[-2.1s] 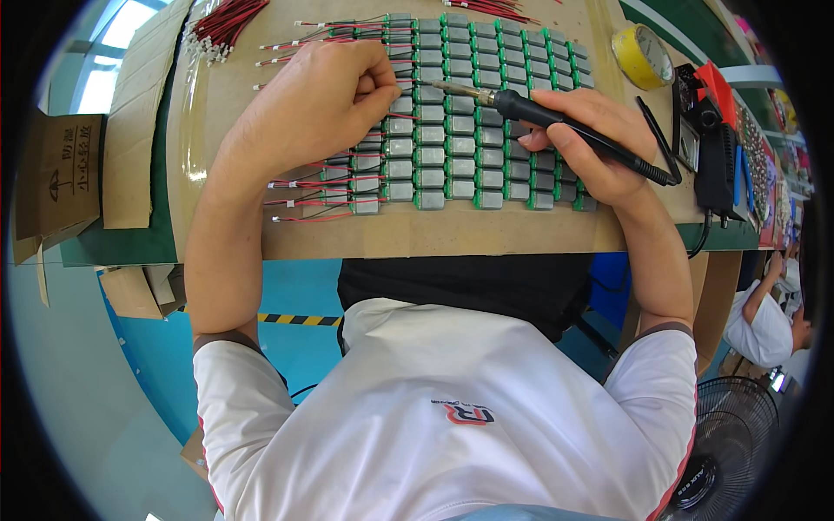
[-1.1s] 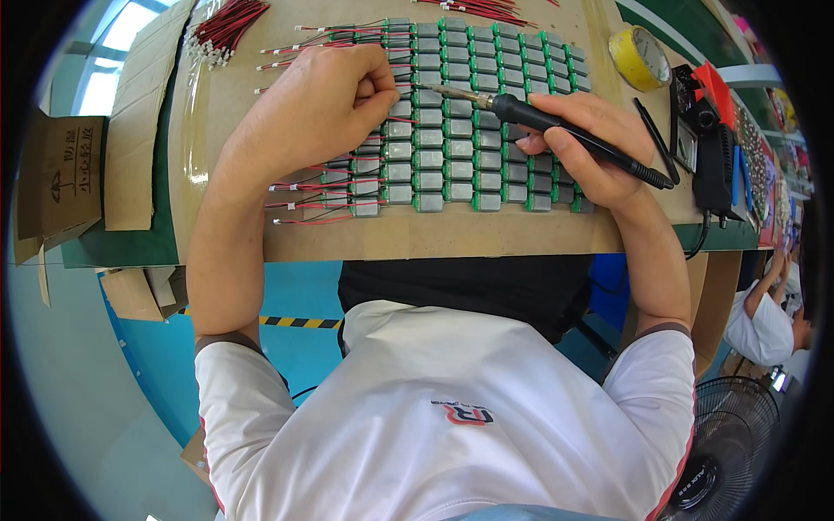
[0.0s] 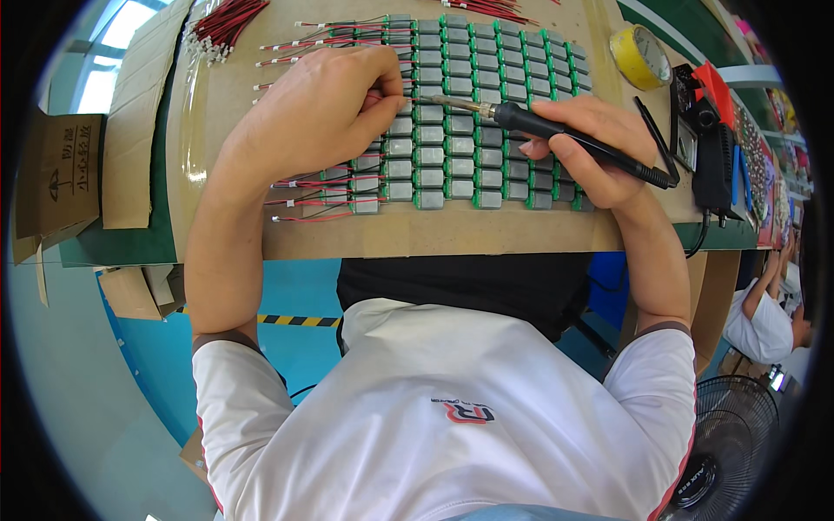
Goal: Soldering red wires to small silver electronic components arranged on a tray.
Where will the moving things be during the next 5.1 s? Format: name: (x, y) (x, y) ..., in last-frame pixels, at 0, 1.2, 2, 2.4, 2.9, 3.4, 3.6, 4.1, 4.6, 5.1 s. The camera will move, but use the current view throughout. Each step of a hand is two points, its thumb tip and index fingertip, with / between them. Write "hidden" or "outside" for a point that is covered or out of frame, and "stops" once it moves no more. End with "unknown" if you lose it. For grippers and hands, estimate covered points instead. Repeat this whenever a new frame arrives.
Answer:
black soldering iron: (540, 126) (537, 127) (607, 31) outside (591, 6) (523, 65) (504, 79) (533, 68) (542, 68) (547, 127)
red and black connector wire: hidden hidden outside outside outside (438, 79) (422, 104) (455, 93) (421, 75) (385, 100)
left hand: (395, 99)/(382, 89) (394, 99)/(381, 88) (391, 100)/(380, 91) (395, 99)/(386, 88) (398, 105)/(390, 81) (388, 91)/(372, 50) (437, 116)/(437, 93) (440, 105)/(441, 92) (412, 84)/(409, 71) (389, 104)/(382, 97)
right hand: (553, 138)/(535, 102) (550, 141)/(531, 105) (575, 22)/outside outside outside (507, 93)/(494, 73) (484, 115)/(473, 95) (491, 99)/(487, 66) (514, 87)/(501, 37) (556, 142)/(541, 103)

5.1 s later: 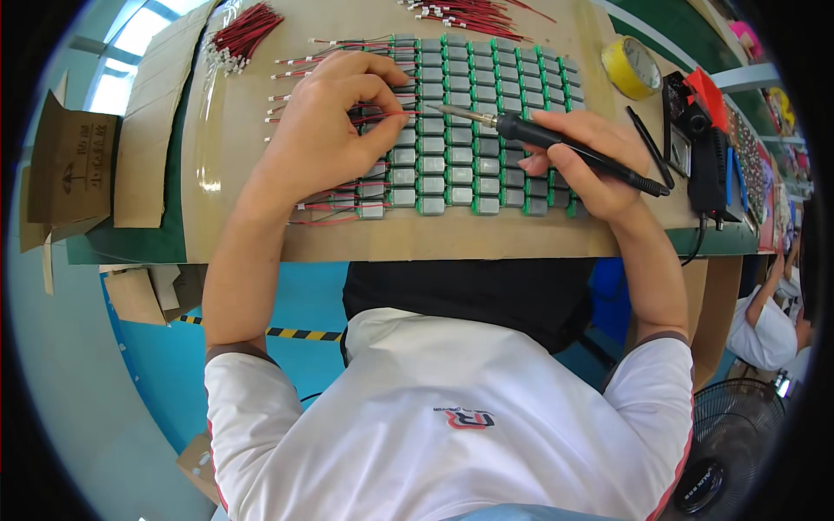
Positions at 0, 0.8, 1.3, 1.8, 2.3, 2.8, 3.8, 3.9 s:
black soldering iron: (541, 137) (532, 145) (531, 146) (535, 143) (539, 127) (511, 82) (459, 88) (461, 88)
right hand: (550, 151)/(535, 114) (544, 155)/(524, 124) (541, 156)/(522, 123) (545, 155)/(528, 120) (546, 141)/(533, 104) (481, 117)/(471, 94) (438, 121)/(420, 94) (444, 114)/(427, 88)

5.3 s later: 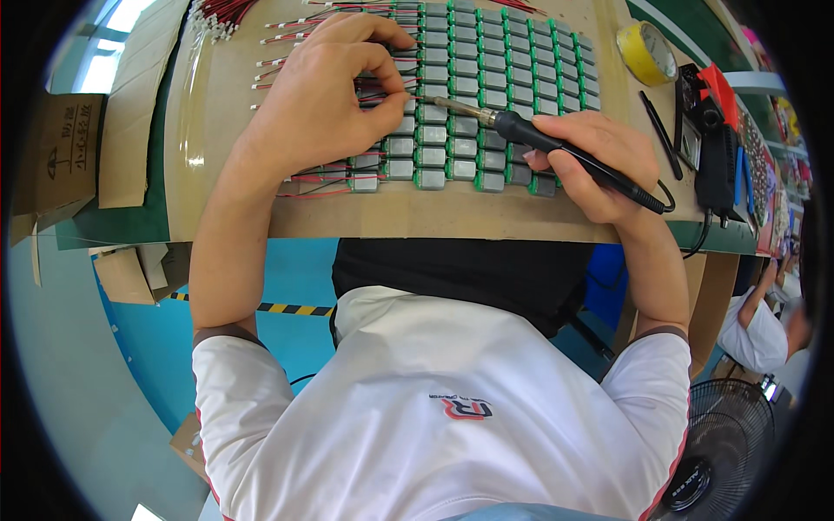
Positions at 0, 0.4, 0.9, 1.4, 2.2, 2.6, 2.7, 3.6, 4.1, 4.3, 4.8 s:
black soldering iron: (538, 139) (539, 141) (542, 137) (550, 124) outside outside outside (551, 56) (563, 63) (555, 67) (537, 87)
red and black connector wire: hidden hidden hidden hidden outside outside outside (461, 70) (482, 92) (482, 101) (469, 111)
left hand: (389, 93)/(381, 85) (390, 93)/(382, 85) (389, 94)/(381, 86) (393, 94)/(383, 88) (396, 101)/(390, 94) (396, 99)/(390, 92) (394, 99)/(389, 91) (424, 81)/(425, 37) (456, 118)/(460, 99) (458, 126)/(461, 106) (466, 126)/(466, 101)
right hand: (548, 153)/(536, 116) (546, 155)/(536, 119) (553, 153)/(541, 115) (563, 138)/(548, 98) outside outside outside (517, 87)/(511, 52) (521, 100)/(518, 55) (519, 102)/(515, 66) (504, 122)/(499, 88)

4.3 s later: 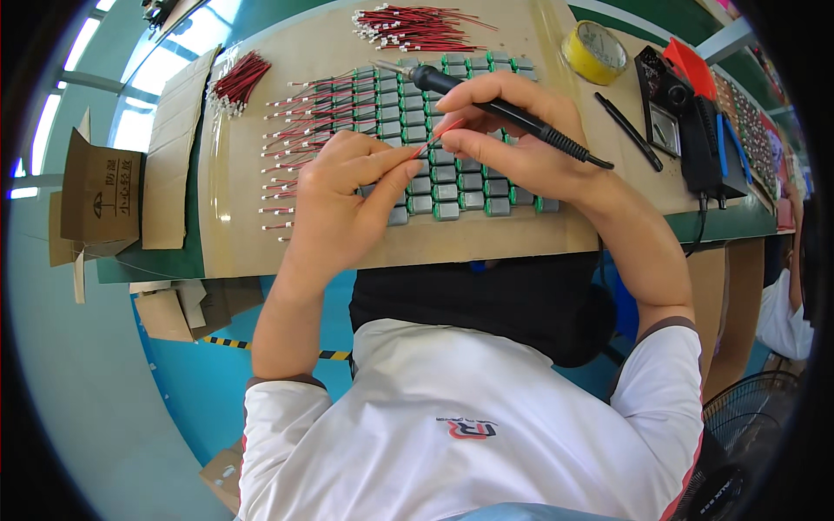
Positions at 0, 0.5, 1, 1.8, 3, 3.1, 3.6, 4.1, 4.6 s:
black soldering iron: (477, 98) (463, 120) (482, 123) (486, 167) stops
red and black connector wire: (425, 145) (415, 155) (341, 154) (354, 166) (356, 166) (356, 166) (357, 167) hidden hidden
left hand: (412, 169)/(412, 152) (418, 167)/(417, 147) (347, 156)/(341, 152) (361, 166)/(354, 161) stops
right hand: (454, 138)/(441, 109) (443, 157)/(430, 131) (479, 158)/(462, 98) (507, 175)/(479, 145) (498, 183)/(478, 151) stops

